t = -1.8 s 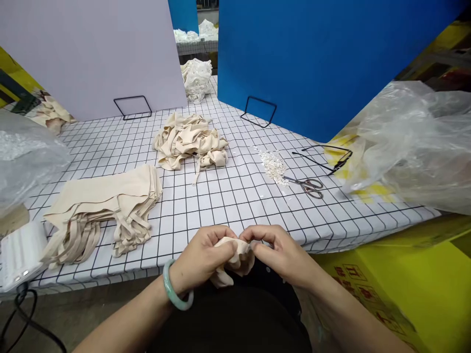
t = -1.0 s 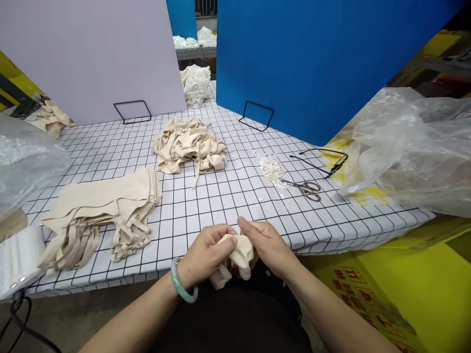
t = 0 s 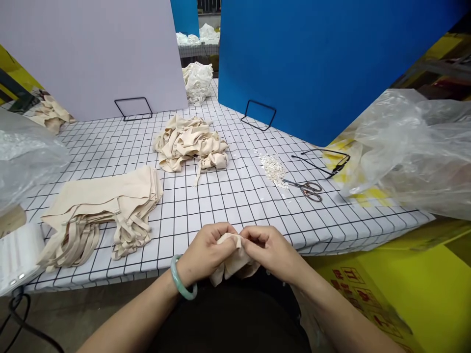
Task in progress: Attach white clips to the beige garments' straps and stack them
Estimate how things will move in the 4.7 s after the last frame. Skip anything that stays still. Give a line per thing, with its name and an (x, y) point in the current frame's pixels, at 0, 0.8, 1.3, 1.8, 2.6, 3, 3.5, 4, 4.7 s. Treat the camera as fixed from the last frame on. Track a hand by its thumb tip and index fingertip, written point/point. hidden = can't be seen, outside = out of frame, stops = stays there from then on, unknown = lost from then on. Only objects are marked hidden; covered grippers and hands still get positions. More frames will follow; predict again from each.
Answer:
beige strapped bra top: (233, 259) (221, 221) (234, 221) (256, 281) (218, 211) (219, 213) (218, 206) (213, 208) (214, 211)
left hand: (243, 239)/(236, 248) (167, 213)/(160, 230) (214, 213)/(217, 210) (166, 231)/(159, 252) (175, 220)/(174, 203) (182, 194)/(181, 194) (210, 212)/(223, 207) (238, 227)/(247, 220) (261, 246)/(265, 237)
right hand: (240, 243)/(242, 251) (295, 203)/(301, 209) (275, 195)/(280, 205) (308, 228)/(311, 227) (263, 211)/(261, 204) (252, 190)/(256, 192) (243, 240)/(251, 244) (301, 266)/(294, 263) (308, 294)/(290, 282)

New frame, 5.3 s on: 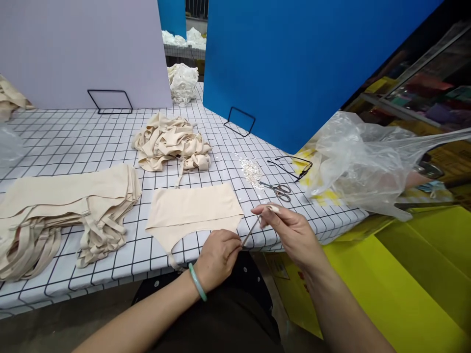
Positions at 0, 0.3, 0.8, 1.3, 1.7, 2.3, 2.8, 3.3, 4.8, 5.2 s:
beige strapped bra top: (195, 211) (191, 210) (195, 211) (196, 205) (195, 204) (195, 205) (200, 212) (195, 216) (184, 214) (185, 212)
left hand: (240, 246)/(244, 248) (234, 228)/(238, 220) (225, 236)/(222, 241) (209, 214)/(214, 218) (208, 210)/(213, 215) (214, 204)/(220, 207) (219, 205)/(225, 195) (164, 266)/(177, 256) (171, 234)/(169, 241) (174, 226)/(176, 229)
right hand: (262, 210)/(252, 211) (247, 208)/(243, 222) (228, 240)/(227, 251) (218, 220)/(219, 229) (212, 215)/(212, 223) (226, 223)/(225, 224) (243, 265)/(242, 262) (180, 283)/(179, 285) (172, 244)/(171, 252) (175, 232)/(174, 246)

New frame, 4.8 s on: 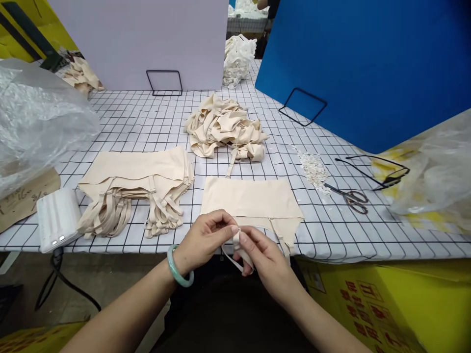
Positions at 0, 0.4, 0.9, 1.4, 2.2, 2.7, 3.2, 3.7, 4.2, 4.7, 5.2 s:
beige strapped bra top: (252, 206) (252, 205) (251, 204) (252, 204) (251, 204) (253, 206) (250, 206) (250, 206) (250, 206) (255, 219) (274, 179)
left hand: (242, 225)/(236, 232) (238, 216)/(239, 219) (230, 207)/(234, 212) (230, 206)/(233, 211) (229, 205)/(234, 210) (225, 213)/(233, 196) (215, 188)/(205, 182) (207, 192)/(206, 186) (214, 189)/(210, 179) (205, 220)/(216, 222) (206, 163)/(215, 154)
right hand: (239, 235)/(232, 242) (240, 223)/(236, 237) (239, 218)/(234, 223) (238, 211)/(232, 215) (232, 213)/(230, 218) (239, 264)/(226, 259) (293, 193)/(292, 192) (282, 188)/(290, 185) (284, 188)/(284, 185) (308, 215)/(300, 215) (356, 161)/(361, 148)

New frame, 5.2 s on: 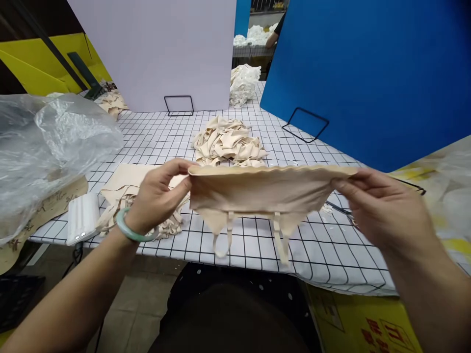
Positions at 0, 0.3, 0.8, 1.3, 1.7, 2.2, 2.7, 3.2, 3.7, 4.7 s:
beige strapped bra top: (261, 194) (251, 212) (247, 227) (168, 194) (128, 205) (152, 188) (155, 184) (147, 180) stops
beige strapped bra top: hidden hidden hidden hidden hidden hidden hidden (237, 163) (236, 163) (216, 215)
left hand: (196, 179)/(204, 172) (192, 226)/(205, 222) (196, 240)/(206, 237) (6, 183)/(31, 178) (53, 187)/(60, 188) (118, 172)/(115, 174) (139, 178)/(137, 166) (174, 175)/(175, 158) (231, 181)/(232, 188) (209, 243)/(207, 244)
right hand: (336, 181)/(342, 169) (316, 236)/(309, 231) (304, 250)/(297, 246) unknown

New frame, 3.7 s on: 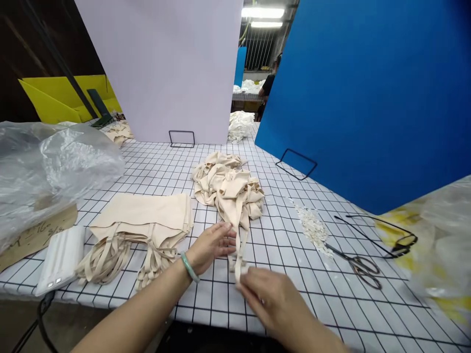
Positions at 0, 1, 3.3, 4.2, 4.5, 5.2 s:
beige strapped bra top: (237, 204) (215, 260) (220, 268) (241, 291) (233, 289) (217, 295)
left hand: (232, 224)/(232, 229) (206, 299)/(204, 298) unknown
right hand: (242, 281)/(250, 299) (240, 211)/(235, 202) (288, 251)/(275, 248) (277, 272)/(275, 274) (269, 259)/(269, 263) (246, 305)/(252, 278)

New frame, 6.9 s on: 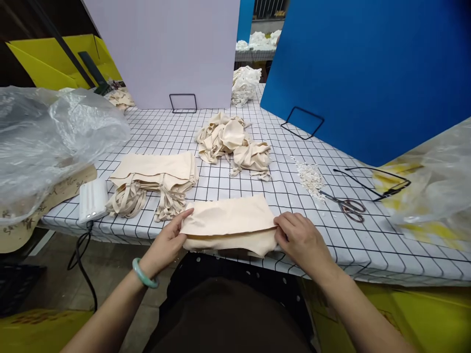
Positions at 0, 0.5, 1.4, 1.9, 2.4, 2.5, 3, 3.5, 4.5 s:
beige strapped bra top: (230, 225) (239, 228) (255, 213) (254, 210) (257, 210) (256, 211) (254, 209) (255, 201) (253, 206)
left hand: (191, 230)/(193, 209) (203, 206)/(199, 190) (233, 212)/(232, 192) (281, 244)/(296, 244) (286, 256)/(302, 251) (285, 257)/(300, 251) (280, 259)/(298, 248) (286, 217)/(290, 209) (269, 224)/(274, 224)
right hand: (284, 229)/(276, 231) (275, 208)/(280, 210) (281, 226)/(281, 211) (288, 261)/(284, 262) (302, 279)/(301, 280) (315, 289)/(308, 286) (333, 230)/(321, 226) (307, 203)/(293, 206) (288, 232)/(285, 241)

